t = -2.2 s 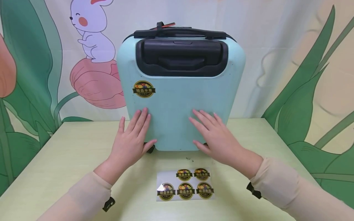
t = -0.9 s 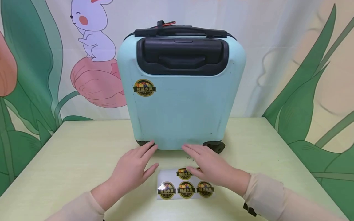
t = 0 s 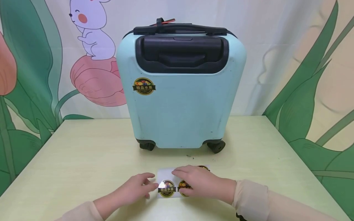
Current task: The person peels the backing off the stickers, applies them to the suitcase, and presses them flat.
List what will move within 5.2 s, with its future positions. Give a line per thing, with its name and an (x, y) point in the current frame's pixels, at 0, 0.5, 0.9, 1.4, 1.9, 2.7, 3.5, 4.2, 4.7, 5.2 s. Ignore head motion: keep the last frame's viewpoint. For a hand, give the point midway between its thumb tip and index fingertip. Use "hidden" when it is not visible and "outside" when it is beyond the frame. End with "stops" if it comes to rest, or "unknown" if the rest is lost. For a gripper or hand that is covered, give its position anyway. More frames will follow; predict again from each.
white sticker backing sheet: (185, 182) (187, 180) (189, 175) (190, 175) (188, 173) (186, 173) stops
round black and gold sticker: (167, 188) (167, 188) (173, 180) (177, 180) (178, 180) (181, 170) (181, 166) (178, 154) (177, 145) (184, 106)
left hand: (159, 175) (161, 177) (167, 177) (172, 178) (173, 179) (170, 180) unknown
right hand: (176, 175) (172, 182) (171, 178) (172, 178) (172, 178) (178, 172) (185, 160) (180, 157) (187, 142) (193, 112)

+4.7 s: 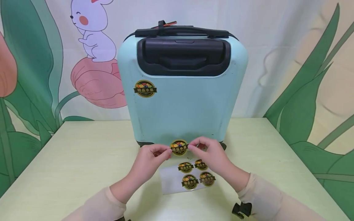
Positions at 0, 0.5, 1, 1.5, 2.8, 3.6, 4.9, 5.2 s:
round black and gold sticker: (179, 148) (186, 109) (184, 92) stops
left hand: (173, 149) (163, 121) (164, 121) (165, 100) (175, 82) (177, 82) (174, 80) (174, 78)
right hand: (188, 145) (194, 115) (193, 99) (192, 97) (192, 96) (193, 95) (174, 112) (177, 111)

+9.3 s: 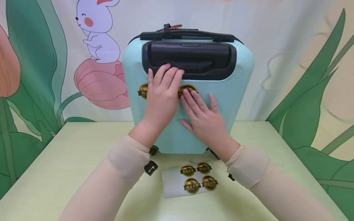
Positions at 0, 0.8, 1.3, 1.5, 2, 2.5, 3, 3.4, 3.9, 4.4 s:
white sticker backing sheet: (189, 180) (189, 180) (189, 180) (189, 180) (189, 180) (189, 180) (189, 180) (189, 181) (191, 176) (191, 169)
left hand: (180, 80) (180, 80) (178, 79) (179, 79) (179, 81) (183, 131) (182, 172) (187, 186) (191, 188) (187, 175)
right hand: (181, 108) (177, 109) (189, 109) (183, 113) (195, 125) (195, 171) (194, 179) (192, 179) (192, 176) (193, 167)

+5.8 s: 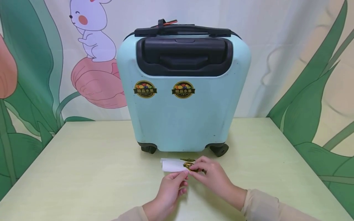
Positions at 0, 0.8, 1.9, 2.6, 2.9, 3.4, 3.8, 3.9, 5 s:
round black and gold sticker: (191, 166) (191, 167) (191, 164) (194, 162) (193, 165) (188, 166) (188, 159) (188, 159) (208, 130)
left hand: (189, 166) (188, 167) (184, 171) (182, 176) (182, 173) (184, 166) (182, 160) (183, 160) (185, 127)
right hand: (189, 166) (188, 167) (192, 157) (196, 154) (194, 158) (188, 167) (194, 154) (195, 155) (214, 134)

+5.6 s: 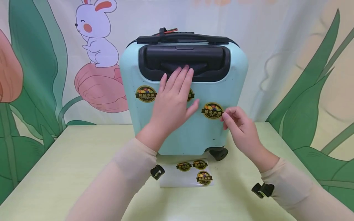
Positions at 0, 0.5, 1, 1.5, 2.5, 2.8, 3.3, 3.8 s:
round black and gold sticker: (212, 111) (215, 98) stops
right hand: (220, 117) (222, 105) (221, 103) (221, 103) (221, 102) (223, 101) (198, 119) (200, 116)

